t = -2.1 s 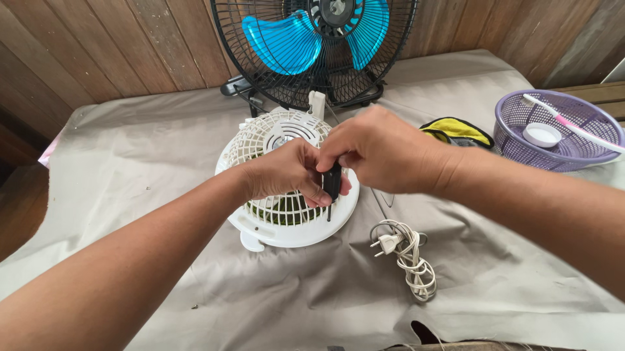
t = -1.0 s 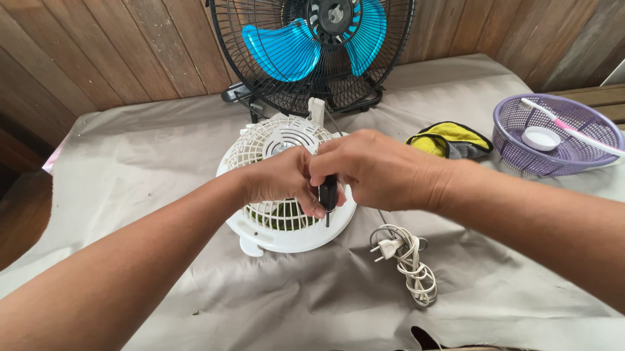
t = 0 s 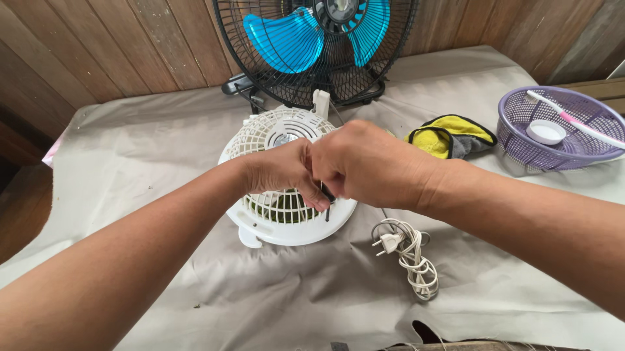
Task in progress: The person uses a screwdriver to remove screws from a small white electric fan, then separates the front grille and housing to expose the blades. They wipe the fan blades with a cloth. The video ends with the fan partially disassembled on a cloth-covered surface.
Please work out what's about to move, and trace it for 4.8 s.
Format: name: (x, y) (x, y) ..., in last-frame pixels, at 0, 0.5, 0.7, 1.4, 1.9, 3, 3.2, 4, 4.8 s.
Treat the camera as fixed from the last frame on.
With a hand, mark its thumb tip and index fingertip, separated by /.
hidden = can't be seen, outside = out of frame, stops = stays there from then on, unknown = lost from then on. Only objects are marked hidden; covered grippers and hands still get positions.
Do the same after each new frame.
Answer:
small white fan with green grille: (286, 178) (286, 178) (286, 178) (286, 178) (286, 178) (305, 169) (308, 167) (263, 141) (224, 168)
black-handled screwdriver: (328, 193) (331, 198) (331, 188) (331, 188) (332, 192) (433, 178) stops
bundled white power cord with plug: (412, 256) (412, 256) (412, 256) (412, 256) (412, 256) (412, 256) (412, 256) (345, 164) (236, 135)
left hand: (326, 209)/(334, 193) (325, 210)/(332, 195) (324, 209)/(334, 192) (325, 212)/(339, 192) (319, 210)/(330, 197) (300, 225)/(285, 144) (294, 218)/(276, 151) (187, 138)/(222, 147) (142, 168)/(152, 170)
right hand: (342, 189)/(344, 187) (334, 191)/(329, 187) (325, 175)/(337, 158) (331, 195)/(321, 173) (338, 193)/(320, 191) (442, 175)/(447, 158) (374, 172)/(369, 179) (298, 75)/(293, 86) (298, 171)/(298, 170)

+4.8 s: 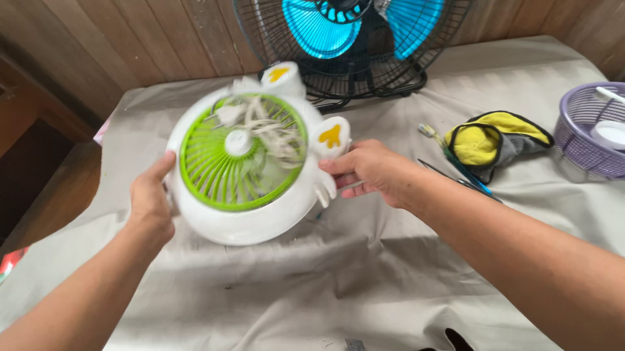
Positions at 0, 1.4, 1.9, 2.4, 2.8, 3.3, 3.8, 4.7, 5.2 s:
small white fan with green grille: (252, 161) (254, 166) (252, 165) (248, 158) (244, 136) (260, 123) (259, 123) (269, 119) (274, 120)
bundled white power cord with plug: (266, 129) (271, 99) (292, 98) (289, 101) (318, 122) hidden hidden hidden hidden
small metal screw: hidden hidden hidden (227, 228) (227, 228) (227, 228) (229, 226) (197, 202) (197, 202)
left hand: (176, 156)/(185, 158) (172, 124)/(178, 127) (156, 128)/(175, 123) (184, 169)/(193, 164) (154, 68)/(162, 77) (200, 201)/(202, 199) (225, 226)/(224, 221) (191, 196)/(194, 185) (200, 168)/(204, 174)
right hand: (325, 168)/(326, 167) (339, 156)/(341, 131) (322, 216)/(321, 131) (296, 193)/(320, 134) (296, 147)/(309, 148) (324, 145)/(321, 141) (330, 151)/(325, 153) (346, 158)/(336, 158) (350, 155)/(339, 155)

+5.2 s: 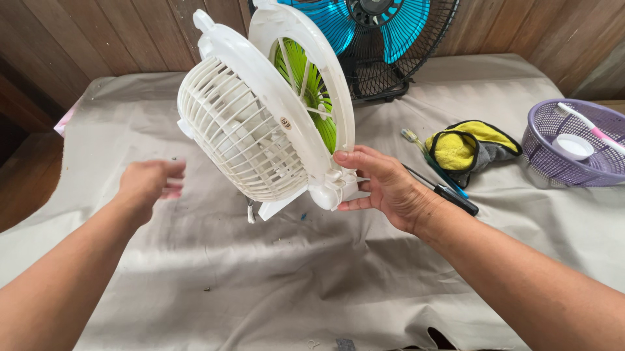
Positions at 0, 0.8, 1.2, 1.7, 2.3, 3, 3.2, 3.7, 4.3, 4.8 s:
small white fan with green grille: (270, 115) (316, 145) (338, 174) (334, 174) (333, 172) (330, 171) (330, 172) (329, 173) (320, 171) (316, 167)
bundled white power cord with plug: hidden hidden hidden (265, 143) hidden hidden hidden hidden (241, 153) (241, 153)
left hand: (180, 162)/(184, 169) (239, 80)/(250, 110) (281, 159)/(279, 120) (248, 184)/(259, 188) (256, 203)/(259, 176) (258, 201)/(261, 187) (257, 202)/(260, 187) (265, 211)/(262, 202) (295, 234)/(284, 240) (352, 157)/(356, 126)
right hand: (344, 154)/(330, 154) (371, 219)/(346, 204) (401, 217)/(376, 217) (395, 211)/(377, 210) (399, 219)/(393, 215) (396, 208)/(395, 204) (394, 207)/(393, 205) (397, 190)/(394, 193) (383, 169)/(384, 160) (422, 165)/(429, 162)

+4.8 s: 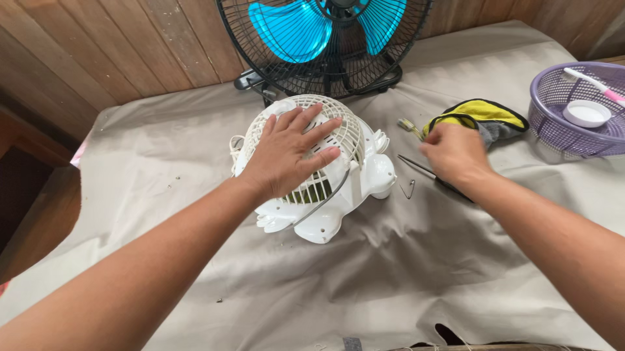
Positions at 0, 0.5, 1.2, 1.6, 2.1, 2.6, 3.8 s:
black-handled screwdriver: (439, 179) (443, 176) (421, 120) (413, 97) (399, 81) (386, 94) (383, 149)
left hand: (339, 153)/(340, 120) (326, 146)/(333, 119) (321, 142)/(328, 119) (321, 139)/(328, 114) (322, 138)/(329, 114) (327, 140)/(333, 115) (380, 123)/(387, 111)
right hand: (420, 149)/(428, 145) (448, 191)/(458, 176) (428, 120)/(431, 122) (414, 94)/(436, 98) (399, 106)/(418, 109) (389, 130)/(402, 125) (350, 108)/(368, 81)

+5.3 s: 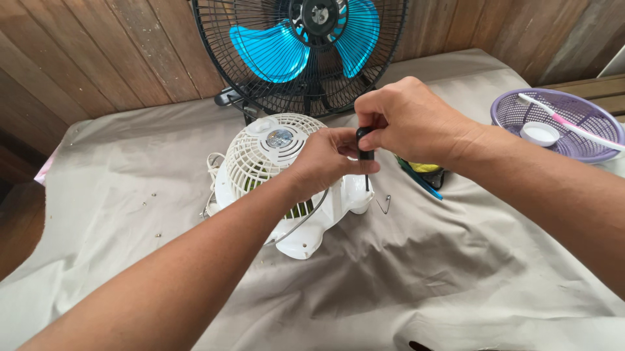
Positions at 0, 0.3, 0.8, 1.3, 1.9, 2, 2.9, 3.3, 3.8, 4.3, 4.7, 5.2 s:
black-handled screwdriver: (366, 151) (364, 150) (358, 148) (361, 150) (363, 149) (362, 151) (369, 154) (378, 154) (417, 99) (426, 156) (432, 193) (432, 193)
left hand: (373, 171)/(374, 150) (368, 166)/(373, 147) (369, 163)/(373, 143) (369, 163)/(373, 147) (367, 166)/(367, 147) (369, 168)/(370, 146) (376, 174)/(376, 152) (364, 171)/(367, 163) (357, 177)/(354, 157) (328, 193)/(346, 182) (322, 191)/(339, 180) (324, 187)/(342, 173)
right hand: (362, 146)/(370, 129) (363, 134)/(361, 120) (362, 131)/(343, 125) (364, 138)/(345, 127) (358, 132)/(358, 111) (355, 139)/(370, 129) (367, 149)/(364, 126) (391, 145)/(353, 135) (413, 98)/(413, 94) (370, 214)/(376, 165) (356, 209)/(370, 173) (356, 208)/(373, 175)

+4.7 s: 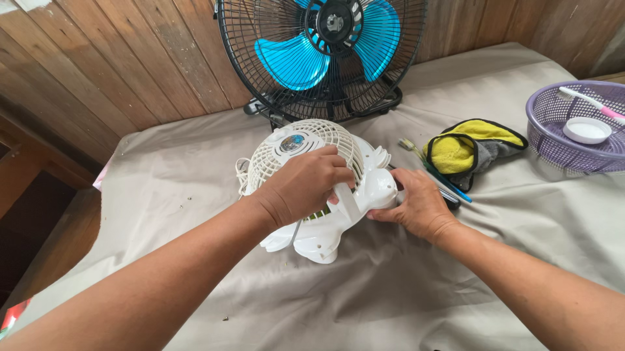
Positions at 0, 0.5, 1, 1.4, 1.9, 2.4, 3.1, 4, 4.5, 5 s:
small white fan with green grille: (314, 188) (317, 186) (316, 187) (315, 188) (314, 187) (306, 187) (308, 182) (299, 184) (310, 184) (303, 184)
black-handled screwdriver: (449, 200) (449, 200) (449, 200) (443, 196) (435, 192) (415, 202) (378, 220) (387, 223) (409, 198) (426, 197)
bundled white power cord with plug: (241, 175) (241, 175) (241, 175) (241, 175) (241, 175) (241, 175) (232, 207) (348, 97) (424, 155) (424, 155)
left hand: (331, 198)/(348, 187) (334, 193)/(351, 179) (331, 191)/(348, 177) (342, 198)/(356, 183) (335, 231)/(368, 163) (348, 212)/(332, 163) (253, 226)/(229, 195) (361, 105)/(359, 78) (335, 192)/(333, 150) (329, 187)/(320, 135)
right hand: (370, 215)/(384, 178) (370, 214)/(388, 181) (369, 214)/(386, 183) (383, 220)/(388, 172) (444, 208)/(453, 192) (401, 200)/(416, 215) (359, 199)/(356, 205) (370, 203)/(374, 216) (386, 202)/(381, 203) (411, 207)/(427, 219)

